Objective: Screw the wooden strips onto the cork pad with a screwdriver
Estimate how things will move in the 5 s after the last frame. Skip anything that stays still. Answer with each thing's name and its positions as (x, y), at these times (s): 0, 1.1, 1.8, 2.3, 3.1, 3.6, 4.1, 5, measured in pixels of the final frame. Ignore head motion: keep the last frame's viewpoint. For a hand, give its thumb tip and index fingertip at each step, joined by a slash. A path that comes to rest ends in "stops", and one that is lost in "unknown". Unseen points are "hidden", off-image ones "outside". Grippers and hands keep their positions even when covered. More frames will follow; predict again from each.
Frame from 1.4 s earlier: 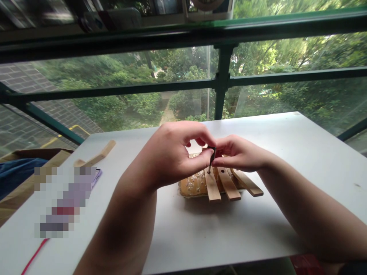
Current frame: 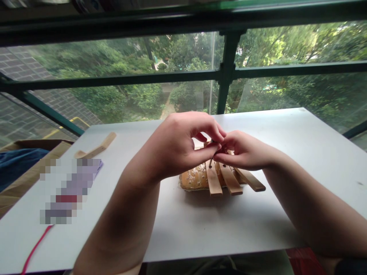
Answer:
left hand: (219, 146)/(220, 147) (214, 143)/(217, 138) (211, 142)/(222, 139) (209, 143)/(227, 139) (214, 143)/(223, 136) (211, 144)/(225, 139) (216, 145)/(221, 133) (211, 145)/(224, 138)

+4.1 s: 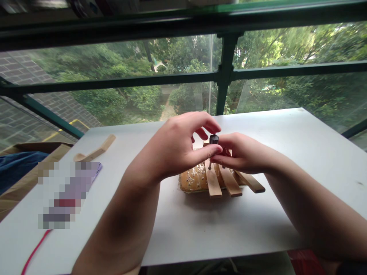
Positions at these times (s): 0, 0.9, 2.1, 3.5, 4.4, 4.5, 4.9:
left hand: (214, 146)/(220, 135) (210, 147)/(222, 140) (214, 145)/(220, 140) (217, 147)/(224, 139) (210, 147)/(224, 142) (209, 147)/(224, 142) (209, 151)/(225, 147)
right hand: (214, 160)/(217, 159) (217, 160)/(216, 161) (212, 162)/(215, 159) (211, 161)/(222, 162) (211, 164)/(218, 163) (212, 164)/(219, 164) (216, 165)/(218, 167)

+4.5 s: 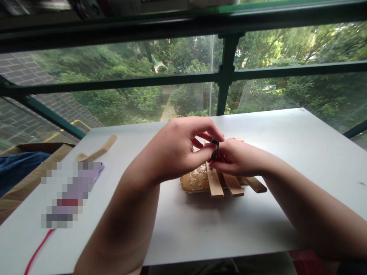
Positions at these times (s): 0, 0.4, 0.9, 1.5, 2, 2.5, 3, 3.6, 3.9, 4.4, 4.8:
left hand: (211, 148)/(226, 143) (211, 151)/(227, 147) (220, 152)/(229, 146) (217, 149)/(228, 141) (217, 149)/(230, 146) (215, 148)/(228, 150) (208, 150)/(224, 151) (212, 143)/(220, 137) (208, 142)/(220, 137) (215, 155)/(228, 149) (196, 138)/(197, 133)
right hand: (214, 164)/(220, 164) (217, 166)/(219, 167) (213, 165)/(215, 165) (211, 166)/(216, 164) (208, 166)/(209, 162) (217, 163)/(211, 161) (214, 160)/(210, 159) (211, 160)/(210, 156) (208, 160)/(207, 156) (216, 167)/(211, 160) (218, 159)/(203, 141)

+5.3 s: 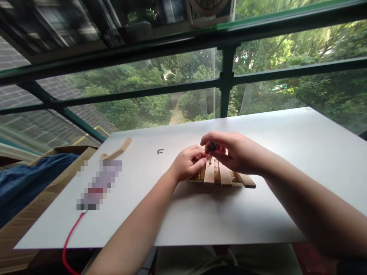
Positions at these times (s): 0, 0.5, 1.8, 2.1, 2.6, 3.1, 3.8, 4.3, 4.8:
left hand: (205, 161)/(208, 159) (207, 163)/(208, 165) (211, 162)/(206, 161) (211, 161)/(207, 163) (212, 161)/(210, 162) (211, 162)/(209, 163) (213, 162)/(210, 164) (213, 164)/(211, 164) (204, 162)/(209, 161)
right hand: (214, 154)/(203, 147) (212, 152)/(204, 147) (208, 151)/(214, 148) (204, 152)/(204, 143) (216, 148)/(202, 137) (211, 146)/(209, 148) (214, 149)/(212, 143) (219, 148)/(209, 149) (218, 149)/(212, 148)

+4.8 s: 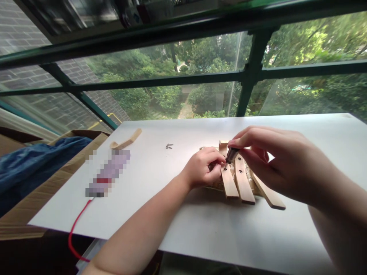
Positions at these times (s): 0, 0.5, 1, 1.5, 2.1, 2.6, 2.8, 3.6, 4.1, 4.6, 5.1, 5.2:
stubby black screwdriver: (231, 155) (234, 151) (233, 153) (234, 150) (230, 151) (231, 153) (232, 151) (233, 152) (238, 150) (230, 154) (232, 152) (233, 150)
right hand: (245, 157)/(238, 155) (245, 151)/(241, 151) (243, 153)/(240, 153) (236, 149)/(249, 155) (241, 156)/(240, 151) (237, 155)/(231, 149) (239, 154)/(234, 150) (240, 155)/(233, 148) (234, 151)/(248, 150) (239, 160)/(229, 152) (237, 154)/(239, 151) (238, 151)/(242, 149)

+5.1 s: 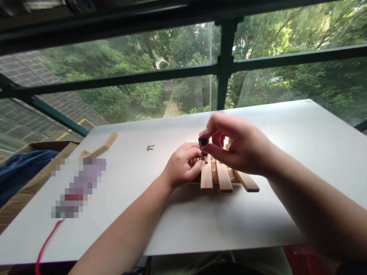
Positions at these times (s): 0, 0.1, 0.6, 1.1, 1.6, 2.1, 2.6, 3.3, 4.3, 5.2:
right hand: (210, 147)/(210, 143) (211, 144)/(213, 142) (206, 147)/(212, 141) (210, 146)/(213, 141) (212, 153)/(190, 148) (212, 149)/(193, 147) (207, 149)/(201, 143) (203, 151)/(209, 142) (212, 162)/(195, 154) (204, 153)/(208, 148)

